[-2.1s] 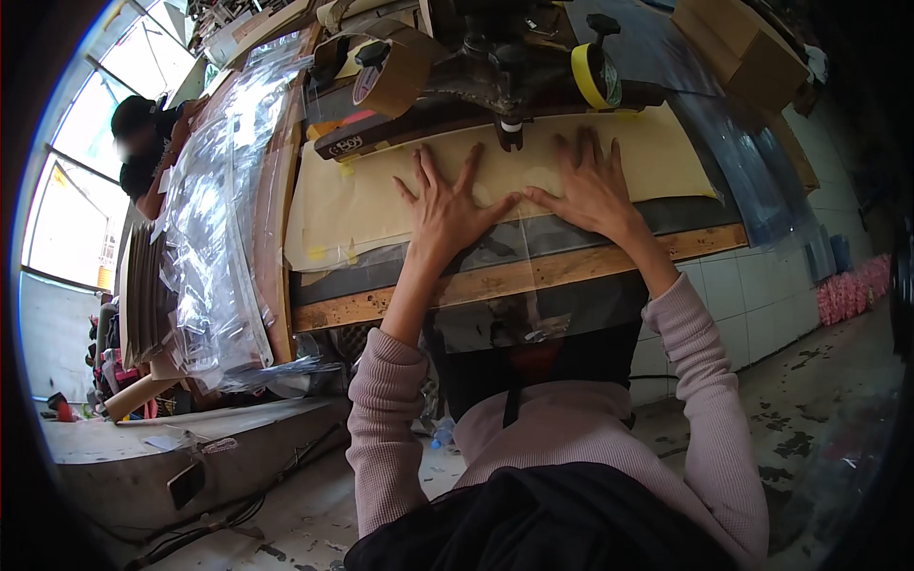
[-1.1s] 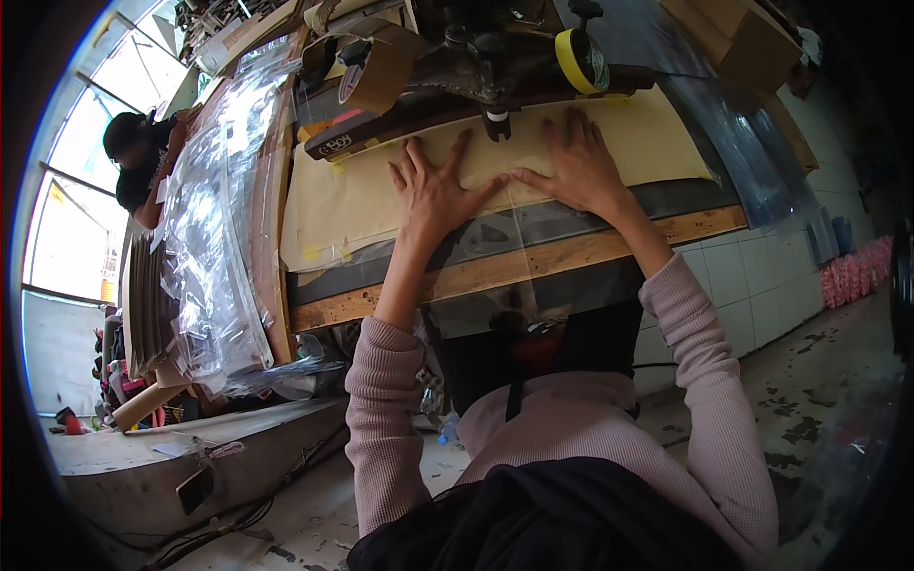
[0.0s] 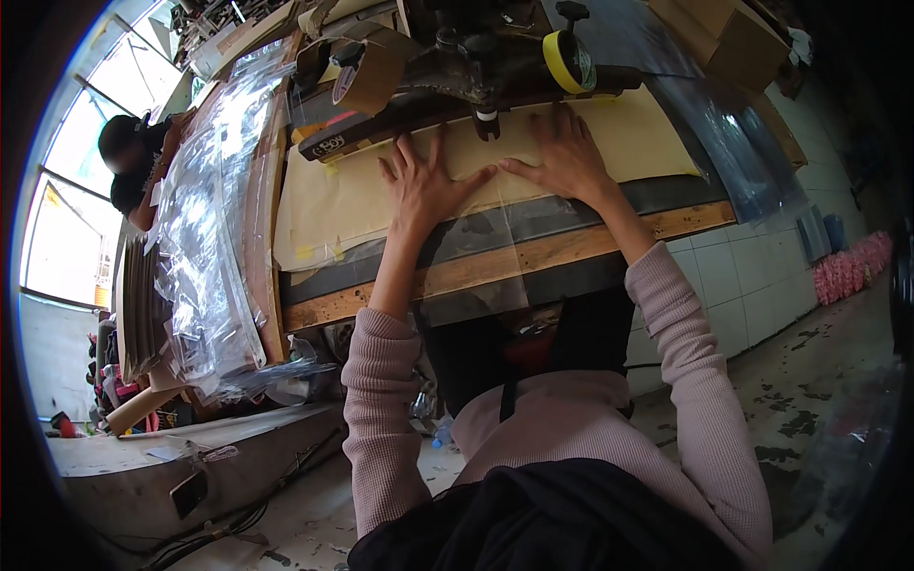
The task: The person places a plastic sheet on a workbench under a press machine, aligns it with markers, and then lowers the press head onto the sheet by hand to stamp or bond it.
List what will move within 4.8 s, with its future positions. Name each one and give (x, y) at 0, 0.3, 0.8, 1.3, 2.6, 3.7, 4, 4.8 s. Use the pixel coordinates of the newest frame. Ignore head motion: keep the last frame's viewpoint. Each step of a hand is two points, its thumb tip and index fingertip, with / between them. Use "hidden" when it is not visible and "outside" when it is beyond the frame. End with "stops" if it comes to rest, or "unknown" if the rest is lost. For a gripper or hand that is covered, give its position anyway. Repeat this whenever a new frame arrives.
clear plastic sheet: (507, 211) (508, 215) (510, 234) (506, 230) (506, 219) (506, 213) (504, 211) (504, 197)
left hand: (491, 173)/(441, 125) (492, 183)/(435, 138) (495, 199)/(439, 151) (493, 198)/(435, 148) (490, 182)/(434, 135) (490, 179)/(432, 131) (488, 177)/(433, 130) (483, 187)/(436, 149)
right hand: (502, 165)/(536, 112) (505, 172)/(540, 119) (511, 190)/(546, 130) (506, 184)/(541, 124) (504, 165)/(536, 113) (505, 166)/(539, 114) (505, 160)/(540, 113) (521, 167)/(547, 137)

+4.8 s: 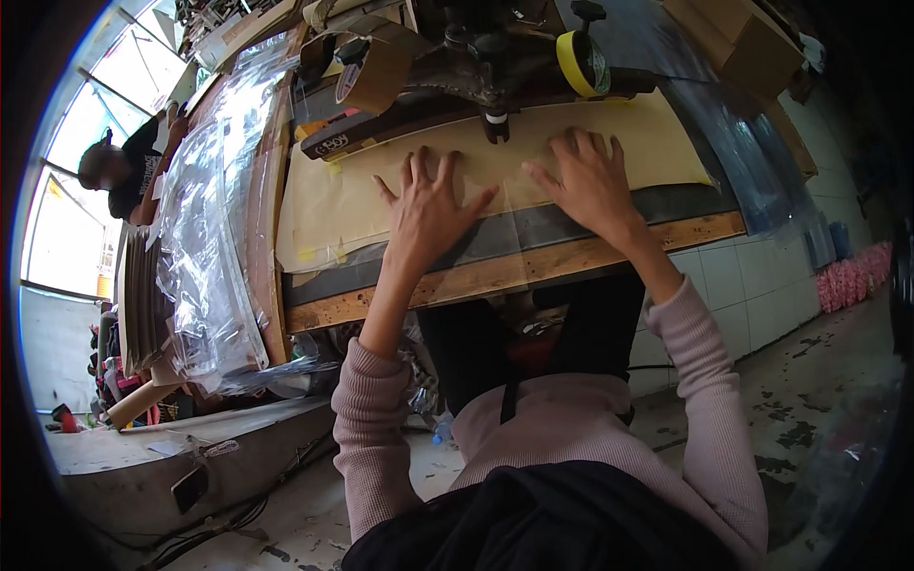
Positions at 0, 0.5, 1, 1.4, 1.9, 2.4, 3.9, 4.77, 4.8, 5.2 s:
clear plastic sheet: (510, 200) (509, 195) (511, 199) (523, 254) (522, 296) (508, 274) (511, 223) (511, 218) stops
left hand: (489, 189)/(441, 149) (487, 187)/(447, 140) (501, 197)/(471, 149) (512, 274)/(484, 214) (476, 340)/(474, 295) (418, 347)/(449, 320) (468, 229)/(465, 184) (468, 205)/(462, 163) (470, 200)/(463, 159) (492, 185)/(463, 145)
right hand: (528, 170)/(555, 139) (526, 169)/(545, 129) (519, 190)/(537, 143) (534, 277)/(557, 207) (581, 353)/(562, 301) (626, 274)/(597, 275) (550, 217)/(565, 163) (535, 196)/(548, 152) (534, 189)/(547, 148) (527, 168)/(543, 132)

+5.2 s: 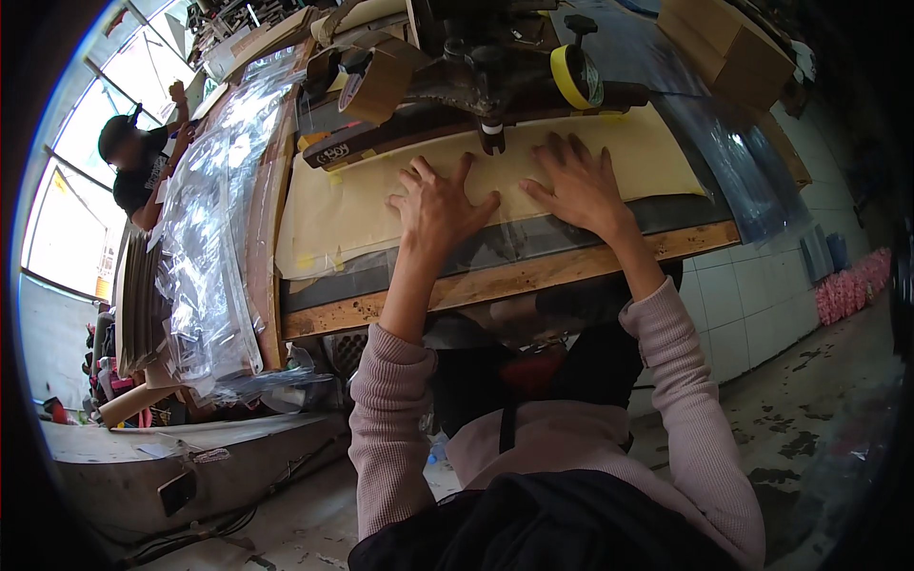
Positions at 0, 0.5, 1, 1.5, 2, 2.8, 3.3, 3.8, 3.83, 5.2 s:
clear plastic sheet: (514, 228) (513, 225) (516, 224) (513, 233) (512, 232) (510, 231) (508, 231) (519, 230) (519, 230) (518, 249)
left hand: (491, 199)/(464, 161) (494, 192)/(463, 153) (495, 186)/(463, 148) (495, 188)/(460, 150) (494, 182)/(460, 146) (490, 178)/(457, 139) (487, 177)/(458, 139) (501, 182)/(465, 147) (502, 182)/(465, 148) (495, 212)/(465, 168)

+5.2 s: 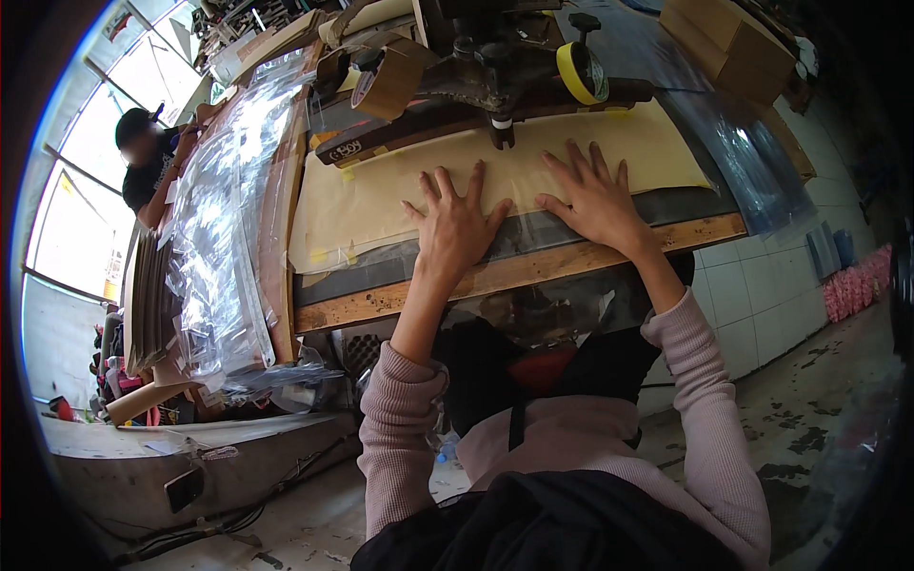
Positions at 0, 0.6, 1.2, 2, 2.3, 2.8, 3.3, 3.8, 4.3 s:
clear plastic sheet: (528, 243) (530, 246) (530, 243) (532, 232) (536, 253) (529, 252) (557, 229) (570, 215) (565, 259)
left hand: (505, 206)/(475, 165) (506, 220)/(474, 175) (505, 229)/(476, 180) (508, 203)/(475, 158) (505, 221)/(475, 176) (509, 245)/(477, 194) (551, 246)/(506, 201) (585, 243)/(536, 204) (583, 313)/(548, 257)

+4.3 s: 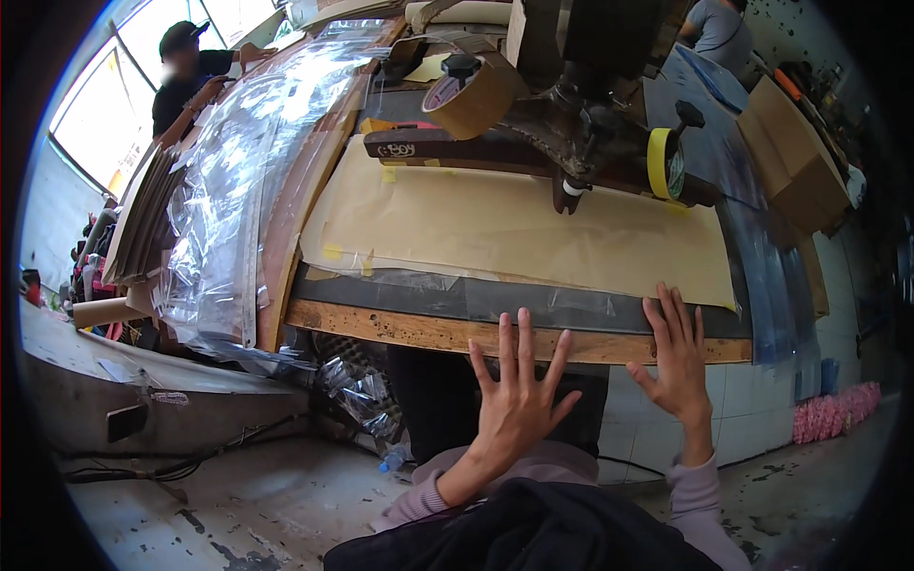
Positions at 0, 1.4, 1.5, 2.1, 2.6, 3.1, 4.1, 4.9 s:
clear plastic sheet: (578, 335) (555, 310) (548, 308) (528, 296) (518, 285) stops
left hand: (577, 392)/(565, 331) (529, 340)/(520, 297) (521, 327)/(509, 278) (496, 296)/(496, 252) (496, 308)/(495, 258) (501, 317)/(498, 264) (503, 319)/(500, 267) (499, 308)/(496, 261)
right hand: (623, 364)/(648, 299) (579, 355)/(620, 297) (590, 345)/(624, 288) (708, 119)/(698, 120) (623, 134)/(620, 129) (639, 155)/(633, 149) (642, 159)/(634, 151) (634, 149)/(618, 142)

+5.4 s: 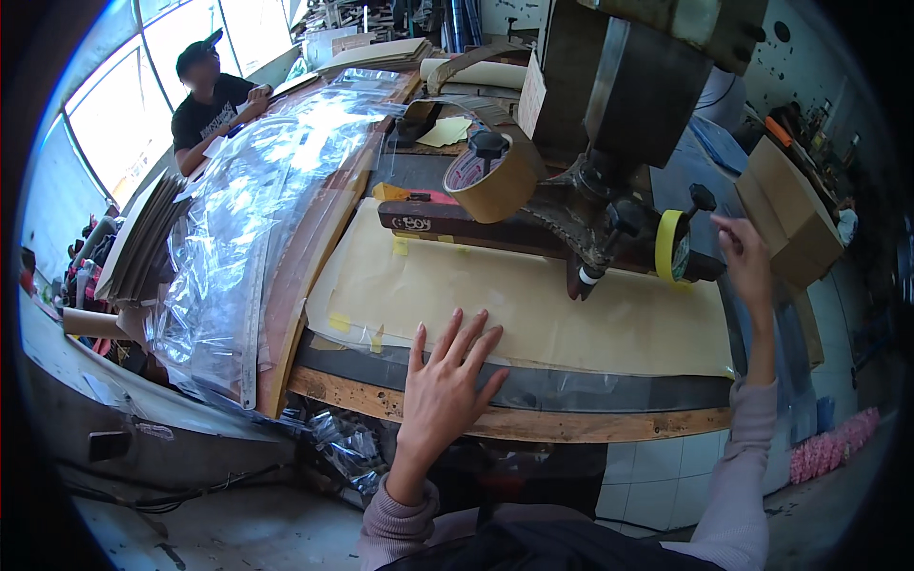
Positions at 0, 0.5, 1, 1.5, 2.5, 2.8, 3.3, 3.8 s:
clear plastic sheet: (528, 371) (530, 361) (529, 367) (518, 354) (520, 340) (518, 340) (520, 340) hidden
left hand: (504, 372)/(496, 331) (478, 343)/(473, 301) (434, 193)/(441, 189) (464, 182)/(472, 178) (477, 194)/(486, 188) stops
right hand: (717, 239)/(712, 223) (599, 381)/(599, 347) (579, 401)/(581, 354) stops

